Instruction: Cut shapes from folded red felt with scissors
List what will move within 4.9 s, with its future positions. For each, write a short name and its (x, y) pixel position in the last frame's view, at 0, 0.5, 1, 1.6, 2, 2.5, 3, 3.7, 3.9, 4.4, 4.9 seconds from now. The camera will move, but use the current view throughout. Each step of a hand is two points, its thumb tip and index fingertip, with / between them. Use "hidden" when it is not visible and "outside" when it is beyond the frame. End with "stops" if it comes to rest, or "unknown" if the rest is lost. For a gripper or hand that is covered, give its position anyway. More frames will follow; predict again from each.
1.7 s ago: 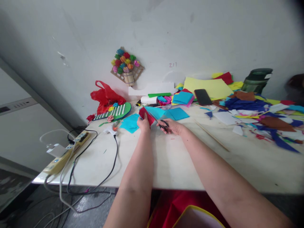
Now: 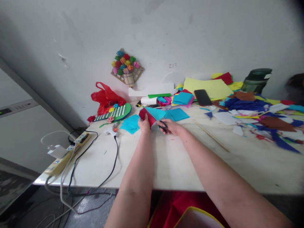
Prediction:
right hand: (156, 122)/(160, 126) (155, 123)/(160, 127) (155, 123)/(159, 126) (156, 122)/(159, 126) (155, 121)/(160, 125) (155, 121)/(159, 124) (153, 123)/(159, 120) (153, 125)/(157, 115) (155, 124)/(155, 116) (156, 122)/(160, 126) (156, 121)/(158, 125)

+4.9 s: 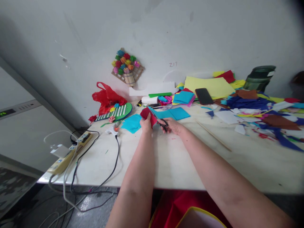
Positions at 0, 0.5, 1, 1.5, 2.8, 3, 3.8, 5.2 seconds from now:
right hand: (157, 120)/(159, 125) (156, 119)/(160, 121) (156, 120)/(160, 125) (156, 120)/(161, 125) (155, 121)/(162, 120) (155, 122)/(159, 116) (156, 120)/(159, 125) (157, 119)/(159, 124)

